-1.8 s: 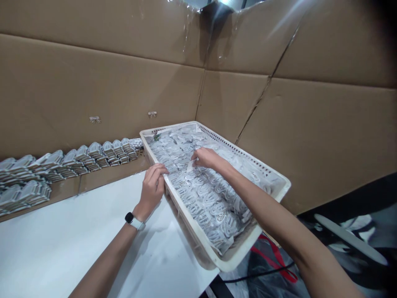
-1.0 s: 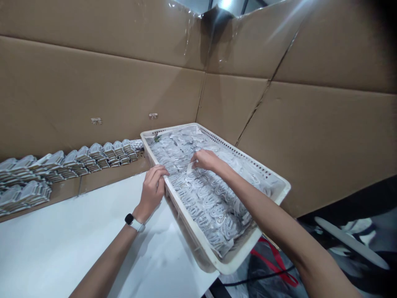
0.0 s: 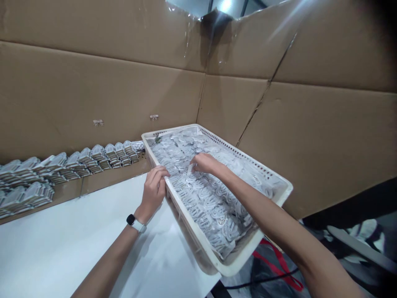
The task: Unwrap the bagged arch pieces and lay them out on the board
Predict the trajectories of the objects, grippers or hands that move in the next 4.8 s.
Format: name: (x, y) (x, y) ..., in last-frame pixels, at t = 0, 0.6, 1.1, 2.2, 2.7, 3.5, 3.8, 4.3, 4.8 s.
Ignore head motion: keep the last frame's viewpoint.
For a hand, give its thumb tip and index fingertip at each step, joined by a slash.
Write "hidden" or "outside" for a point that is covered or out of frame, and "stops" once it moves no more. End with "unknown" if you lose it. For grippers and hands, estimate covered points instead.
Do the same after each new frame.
small white paper label: (190, 169) (191, 169) (190, 177) hidden hidden (192, 177) stops
bundle of white arch pieces: hidden hidden hidden (171, 167) (176, 160) (163, 162) (163, 160) (162, 161) (148, 198)
clear plastic bag: hidden hidden hidden (171, 167) (176, 160) (163, 162) (163, 160) (162, 161) (148, 198)
left hand: (162, 177)/(170, 177) (162, 177)/(170, 177) (161, 177)/(170, 177) (161, 174)/(164, 168) (161, 174)/(164, 169) (168, 161)/(166, 154) (169, 162)/(168, 154) (160, 157)/(162, 153) (142, 195)/(150, 185)
right hand: (197, 170)/(192, 170) (195, 171)/(192, 169) (189, 178)/(191, 171) (174, 169)/(172, 165) (176, 165)/(177, 157) (171, 161)/(170, 157) (170, 160)/(172, 161) (167, 152)/(169, 157) (156, 209)/(161, 188)

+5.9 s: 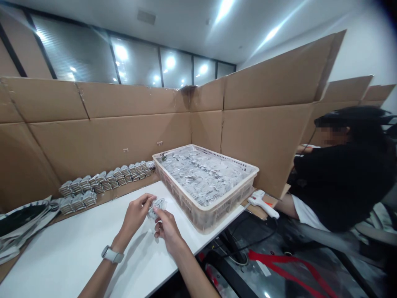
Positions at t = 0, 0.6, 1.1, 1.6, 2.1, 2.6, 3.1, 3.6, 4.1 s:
bundle of white arch pieces: (157, 209) (157, 209) (161, 211) (162, 217) (165, 219) (163, 216) (160, 213) stops
clear plastic bag: (157, 207) (155, 206) (146, 187) (142, 210) (151, 216) (158, 219) (236, 237) hidden hidden
left hand: (155, 198)/(156, 201) (157, 194)/(156, 197) (142, 180)/(142, 183) (139, 195)/(139, 201) (151, 201)/(152, 205) (158, 205)/(158, 209) (167, 205)/(164, 193) (166, 202)/(165, 194) (162, 198)/(164, 195)
right hand: (154, 208)/(156, 214) (153, 208)/(158, 215) (155, 209)/(155, 214) (158, 219)/(158, 217) (163, 225)/(164, 215) (161, 225)/(164, 216) (247, 237)/(242, 238) (265, 207)/(272, 209) (185, 160)/(185, 162)

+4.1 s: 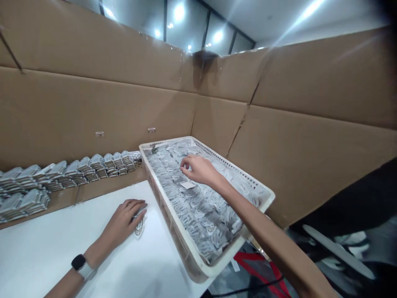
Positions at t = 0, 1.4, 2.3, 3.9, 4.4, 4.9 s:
bundle of white arch pieces: (186, 167) (149, 179) (32, 281) (124, 217) (131, 212) (122, 212)
clear plastic bag: (186, 167) (159, 183) (110, 213) hidden hidden hidden
left hand: (144, 213)/(147, 206) (146, 185)/(149, 176) (115, 211)/(113, 201) (136, 213)/(136, 208) stops
right hand: (184, 169)/(182, 170) (158, 176)/(156, 178) (121, 206)/(123, 211) unknown

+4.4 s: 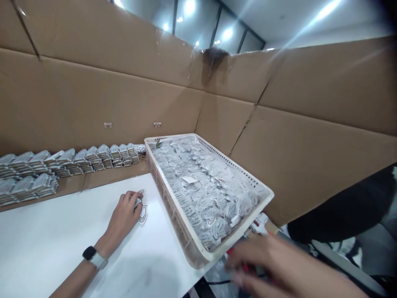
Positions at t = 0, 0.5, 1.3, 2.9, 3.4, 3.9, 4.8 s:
bundle of white arch pieces: (138, 199) (132, 198) (123, 211) stops
bundle of white arch pieces: hidden (174, 159) (173, 154) (148, 200) (120, 200) (116, 205) (119, 205)
clear plastic bag: hidden (176, 160) (175, 154) (169, 165) hidden hidden hidden
left hand: (141, 202)/(143, 198) (141, 201)/(142, 198) (135, 194)/(135, 188) (150, 191)/(147, 189) (132, 193)/(125, 194) (129, 194)/(126, 200) (121, 193)/(122, 194)

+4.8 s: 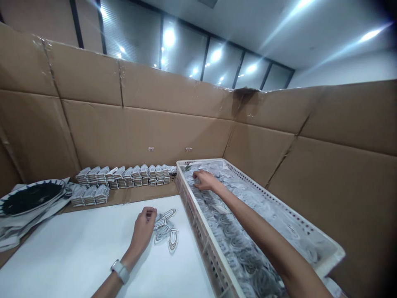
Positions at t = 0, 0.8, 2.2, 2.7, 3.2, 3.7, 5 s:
bundle of white arch pieces: (195, 178) (189, 197) (159, 204) (152, 209) (152, 212) (151, 210) (159, 216)
clear plastic bag: (195, 178) (186, 197) (238, 287) hidden hidden hidden hidden
bagged bundle of white arch pieces: hidden hidden hidden hidden hidden (191, 176) (191, 196)
left hand: (156, 210)/(155, 212) (191, 197)/(188, 192) (168, 206)/(162, 201) (159, 209)/(155, 207) (159, 212)/(156, 210) (156, 211)/(153, 204) (192, 196)/(190, 191)
right hand: (197, 185)/(195, 178) (194, 196)/(195, 195) outside unknown

